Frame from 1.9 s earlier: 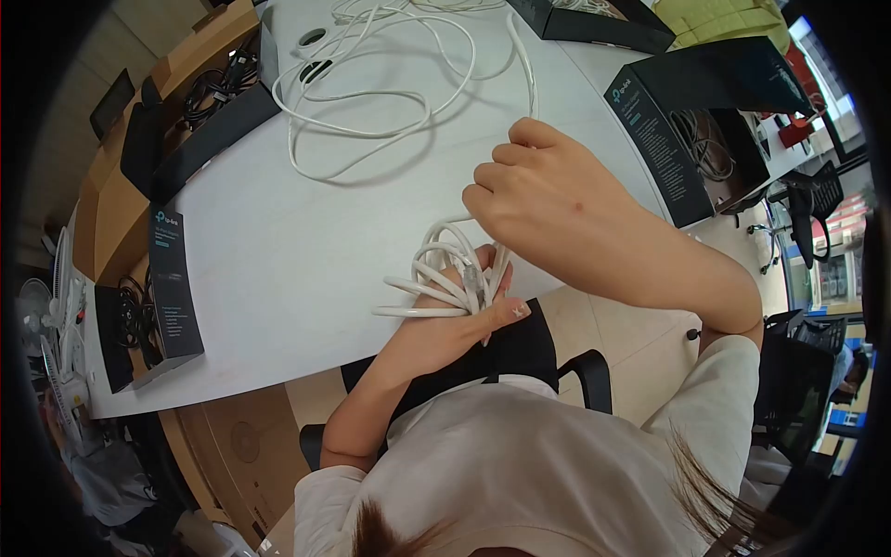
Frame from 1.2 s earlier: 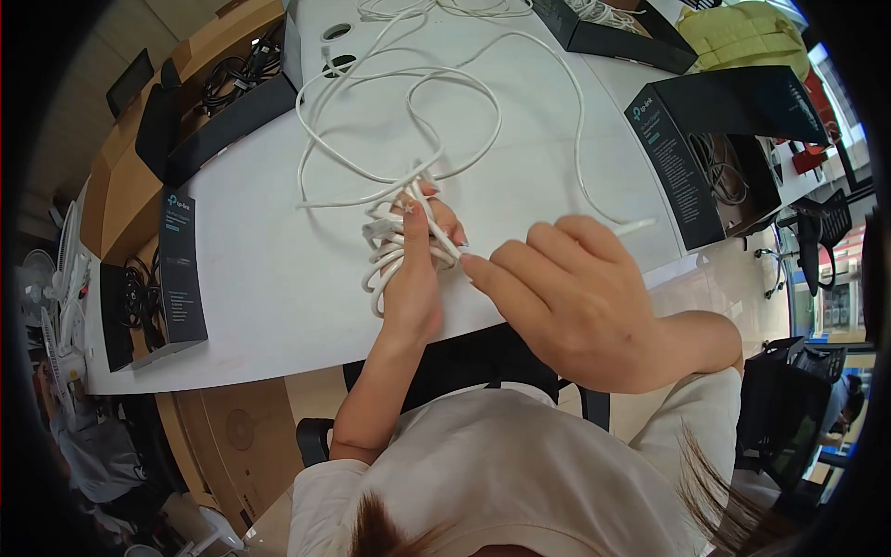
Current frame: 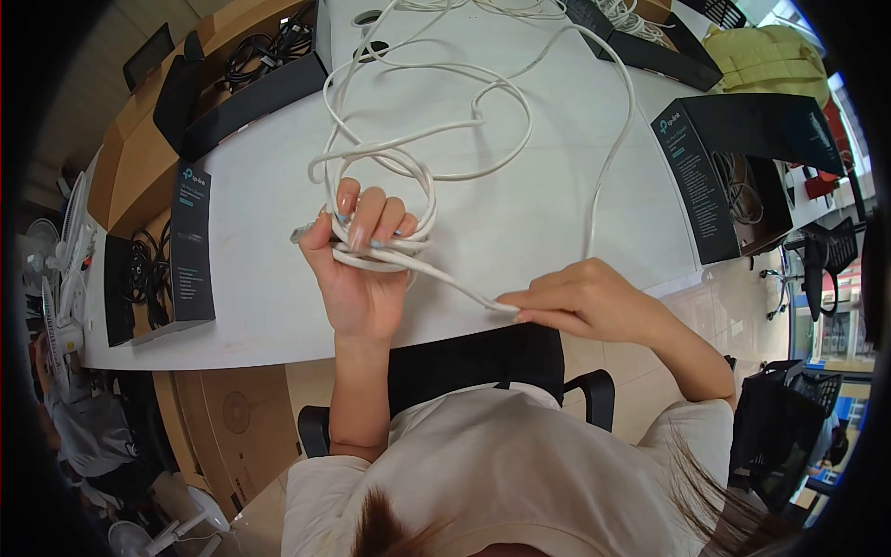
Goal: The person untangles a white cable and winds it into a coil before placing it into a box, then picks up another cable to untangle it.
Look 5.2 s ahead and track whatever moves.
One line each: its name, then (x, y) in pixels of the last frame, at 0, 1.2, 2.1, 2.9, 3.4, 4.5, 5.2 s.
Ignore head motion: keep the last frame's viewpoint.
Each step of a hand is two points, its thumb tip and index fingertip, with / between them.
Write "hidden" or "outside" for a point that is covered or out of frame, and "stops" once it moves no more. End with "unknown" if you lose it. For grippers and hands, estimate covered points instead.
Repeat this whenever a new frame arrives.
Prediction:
thick white network cable: (387, 223) (427, 224) (330, 239) (368, 220) (346, 209) (361, 201) (305, 192)
left hand: (322, 206)/(342, 212) (463, 176)/(484, 193) (218, 266)/(231, 260) (367, 167)/(405, 169) (283, 211)/(293, 204) (421, 166)/(409, 178) (247, 175)/(259, 143)
right hand: (527, 319)/(510, 305) (531, 245)/(484, 190) (514, 203)/(510, 200) (479, 268)/(457, 230) (531, 246)/(510, 226) (488, 168)/(475, 140) (580, 187)/(578, 143)

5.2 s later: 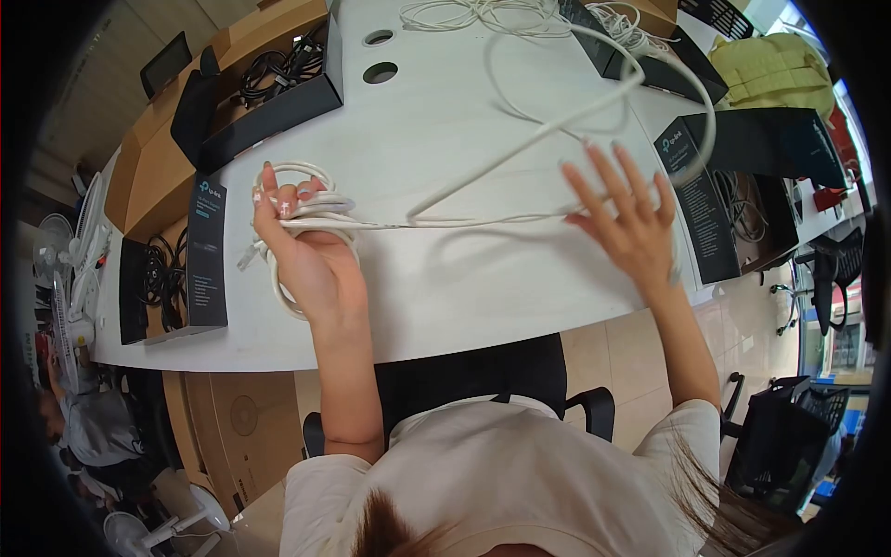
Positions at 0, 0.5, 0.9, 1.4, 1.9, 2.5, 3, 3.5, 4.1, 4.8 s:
thick white network cable: (313, 216) (277, 225) (271, 232) (186, 291) (139, 410) (159, 389) (292, 250) (245, 280) (307, 273) (353, 264)
left hand: (260, 199)/(271, 169) (214, 223)/(221, 187) (224, 233)/(225, 191) (143, 326)/(135, 286) (129, 447)/(116, 421) (131, 426)/(121, 391) (277, 268)/(283, 225) (190, 313)/(181, 291) (257, 289)/(258, 262) (302, 313)/(321, 251)
right hand: (575, 211)/(571, 169) (639, 149)/(601, 105) (544, 192)/(549, 174) (573, 118)/(574, 111) (616, 65)/(621, 72) (607, 76)/(603, 65) (518, 204)/(497, 132) (585, 78)/(577, 78) (508, 53)/(520, 29) (486, 227)/(473, 215)

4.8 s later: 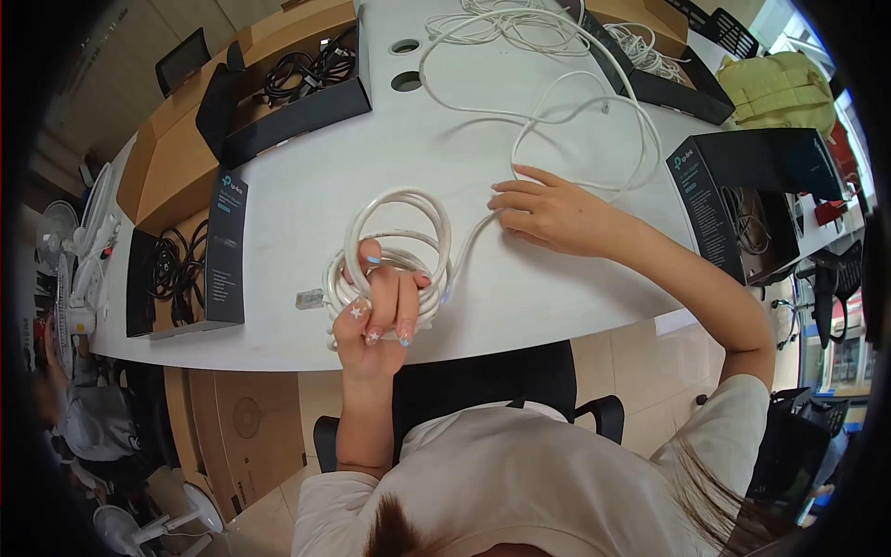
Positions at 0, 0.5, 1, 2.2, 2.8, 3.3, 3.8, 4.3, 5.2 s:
thick white network cable: (397, 262) (475, 320) (416, 236) (314, 248) (358, 254) (244, 333) (140, 453) (112, 435) (385, 210)
left hand: (356, 304)/(378, 243) (532, 371)/(521, 344) (450, 207)/(434, 179) (298, 242)/(301, 223) (368, 242)/(374, 220) (288, 322)/(276, 302) (144, 430)/(144, 441) (127, 430)/(142, 422) (396, 203)/(409, 188)
right hand: (517, 234)/(506, 221) (524, 184)/(527, 181) (530, 236)/(488, 191) (621, 25)/(623, 20) (440, 212)/(438, 202) outside (726, 9)/(719, 4) (695, 6)/(684, 3) (584, 88)/(561, 54)

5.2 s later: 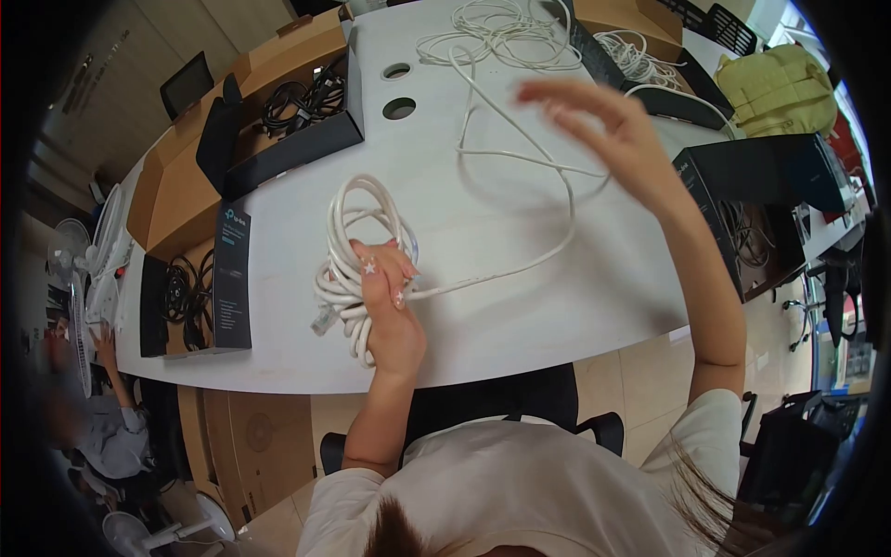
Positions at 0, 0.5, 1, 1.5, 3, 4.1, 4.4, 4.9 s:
thick white network cable: (359, 262) (288, 251) (417, 256) (295, 245) (234, 438) (409, 290) (436, 272) (360, 239)
left hand: (368, 256)/(382, 238) (234, 286)/(237, 271) (481, 264)/(462, 226) (257, 233)/(274, 200) (201, 473)/(216, 468) (399, 351)/(444, 302) (496, 287)/(486, 257) (354, 216)/(347, 185)
right hand: (550, 124)/(528, 87) (481, 230)/(463, 237) (441, 185)/(454, 170) (398, 241)/(389, 228) (572, 51)/(576, 54) (452, 210)/(473, 213) (404, 174)/(420, 161) (469, 294)/(423, 259)

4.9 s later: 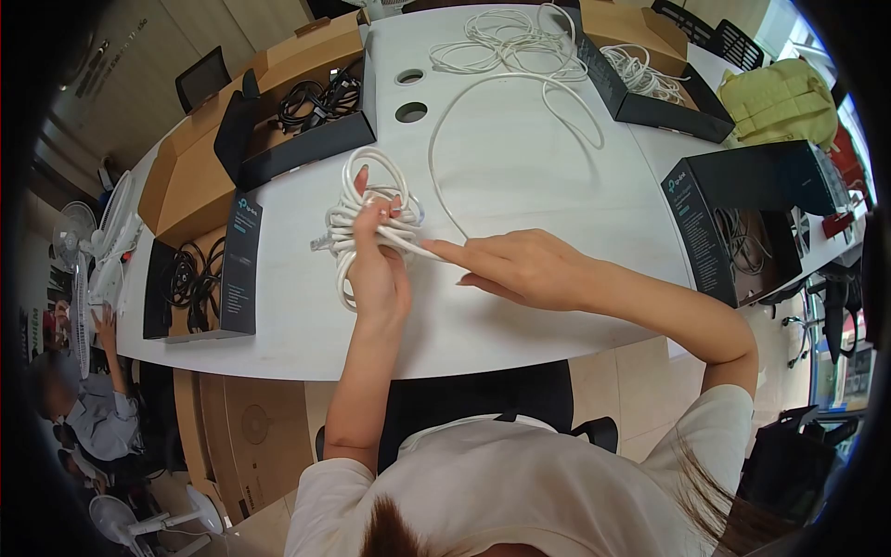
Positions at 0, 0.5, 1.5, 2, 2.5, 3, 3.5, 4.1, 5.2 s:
thick white network cable: (373, 226) (392, 282) (277, 231) (388, 262) (380, 227) (287, 239) (273, 241) (428, 307) (407, 249)
left hand: (368, 204)/(363, 177) (351, 318)/(411, 257) (236, 241)/(253, 197) (410, 326)/(429, 245) (462, 228)/(422, 180) (317, 195)/(295, 186) (264, 297)/(242, 190) (475, 356)/(478, 282) (461, 290)/(437, 226)
right hand: (472, 282)/(431, 245) (535, 230)/(532, 230) (438, 267)/(405, 258) (476, 152)/(470, 145) (417, 169)/(409, 158) (483, 272)/(448, 228) (444, 243)/(425, 250) (419, 131)/(402, 161) (456, 238)/(423, 240)

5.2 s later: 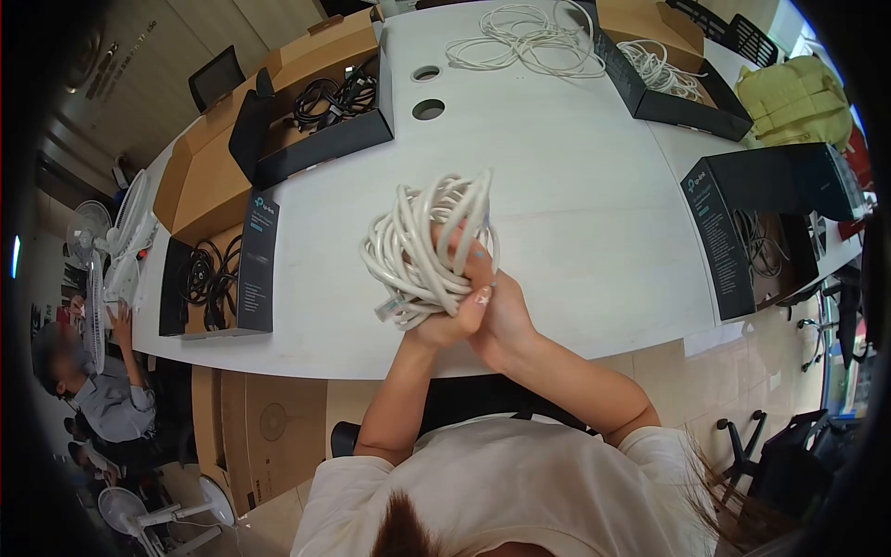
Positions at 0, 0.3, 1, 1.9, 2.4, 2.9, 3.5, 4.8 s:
thick white network cable: (425, 251) (461, 254) (574, 297) (534, 294) (510, 324) (515, 278) (526, 238) (715, 97)
left hand: (479, 293)/(455, 228) (501, 312)/(511, 292) (572, 372)/(585, 301) (528, 341)/(435, 231) (518, 367)/(487, 252) (483, 281)/(472, 237) (512, 292)/(475, 232) (506, 268)/(509, 282)
right hand: (475, 240)/(441, 241) (532, 224)/(449, 238) (597, 258)/(552, 240) (535, 288)/(563, 232) (516, 313)/(529, 266) (518, 299)/(529, 227) (548, 239)/(542, 218) (729, 98)/(744, 100)

